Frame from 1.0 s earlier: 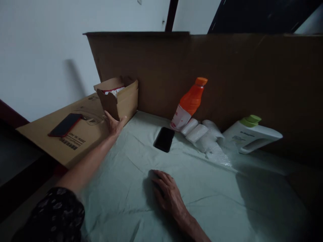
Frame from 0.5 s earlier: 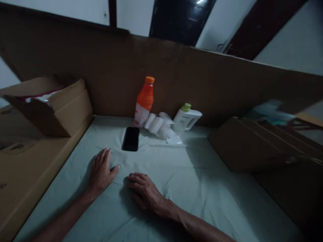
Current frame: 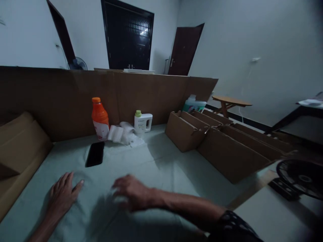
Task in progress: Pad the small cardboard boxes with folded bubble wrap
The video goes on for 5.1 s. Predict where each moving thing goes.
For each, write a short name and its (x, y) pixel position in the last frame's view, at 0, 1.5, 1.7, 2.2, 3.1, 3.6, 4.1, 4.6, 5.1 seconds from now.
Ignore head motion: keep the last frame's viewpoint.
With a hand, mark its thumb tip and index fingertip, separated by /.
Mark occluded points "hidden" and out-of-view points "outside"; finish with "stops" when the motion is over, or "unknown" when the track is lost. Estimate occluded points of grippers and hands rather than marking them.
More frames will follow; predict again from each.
small cardboard box with white carton: (184, 132) (144, 172) (128, 169) (138, 171) (126, 167) (135, 148) stops
bubble wrap strip: (118, 134) (118, 134) (118, 134) (119, 133) (168, 168) (169, 169) (171, 163) (149, 207) (150, 207)
left hand: (81, 180)/(73, 173) (134, 192)/(124, 176) (116, 188)/(106, 175) (113, 196)/(106, 180) (112, 189)/(103, 177) (124, 166)/(116, 156) (143, 208)/(137, 194) (140, 216)/(132, 202) (131, 223)/(132, 210)

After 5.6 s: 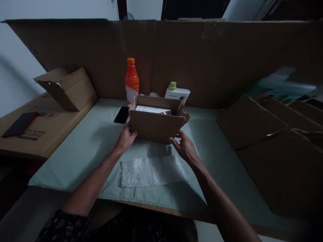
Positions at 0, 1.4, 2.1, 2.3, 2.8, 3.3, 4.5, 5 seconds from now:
bubble wrap strip: (151, 171) (153, 170) (148, 169) (147, 168) (146, 170) (143, 173) (140, 178) (155, 178)
left hand: (136, 132)/(132, 122) (137, 198)/(143, 187) (138, 185)/(141, 179) (138, 183)/(142, 174) (140, 183)/(144, 175) (139, 188)/(144, 181) (138, 183)/(140, 176) (151, 172)/(152, 173)
right hand: (172, 138)/(174, 130) (170, 210)/(160, 191) (168, 193)/(166, 186) (159, 195)/(153, 190) (159, 188)/(156, 181) (154, 189)/(147, 183) (151, 182)/(148, 177) (162, 178)/(161, 182)

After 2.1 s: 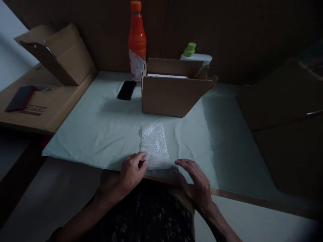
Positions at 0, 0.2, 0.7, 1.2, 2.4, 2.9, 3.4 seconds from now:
bubble wrap strip: (154, 147) (154, 145) (152, 147) (150, 149) (147, 154) (162, 155) (203, 142)
left hand: (145, 160)/(148, 155) (145, 158)/(148, 151) (146, 158)/(150, 152) (146, 163)/(151, 157) (145, 159)/(147, 152) (159, 149)/(160, 150) (160, 87)/(163, 89)
right hand: (176, 169)/(174, 162) (166, 170)/(159, 165) (166, 164)/(164, 157) (160, 164)/(154, 158) (158, 158)/(155, 153) (170, 155)/(168, 159) (220, 144)/(212, 142)

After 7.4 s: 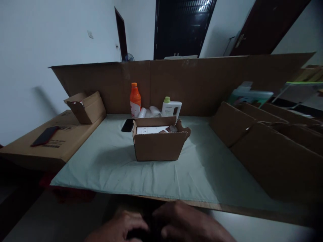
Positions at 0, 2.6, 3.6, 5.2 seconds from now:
small cardboard box with white carton: (159, 141) (67, 122) (83, 124) (83, 124)
right hand: (163, 236)/(155, 226) (89, 130)/(88, 122) (160, 187)/(155, 173) (274, 152)/(288, 150)

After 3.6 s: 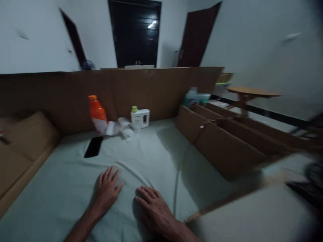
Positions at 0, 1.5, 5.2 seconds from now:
left hand: (120, 182)/(119, 171) (131, 213)/(128, 196) (119, 119)/(120, 118)
right hand: (141, 216)/(133, 200) (222, 148)/(228, 142) unknown

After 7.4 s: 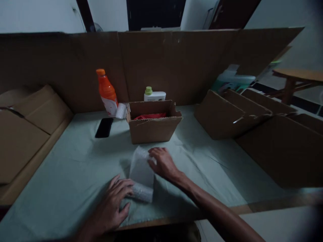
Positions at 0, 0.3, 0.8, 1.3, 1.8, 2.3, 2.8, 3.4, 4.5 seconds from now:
bubble wrap strip: (142, 176) (154, 166) (156, 179) (156, 174) (156, 174) (156, 172) (159, 172) (156, 177) (153, 189)
left hand: (124, 201)/(130, 197) (139, 186)/(143, 173) (147, 224)/(151, 216) (156, 226)/(160, 224) (144, 201)/(151, 187) (150, 210)/(158, 205) (150, 190)/(152, 183) (149, 193)/(152, 184) (150, 190)/(148, 183)
right hand: (148, 161)/(148, 159) (157, 155)/(156, 153) (156, 150)/(156, 149) (171, 209)/(162, 180) (164, 190)/(159, 186) (168, 206)/(163, 196) (172, 203)/(166, 192) (170, 201)/(164, 188) (160, 194)/(157, 180)

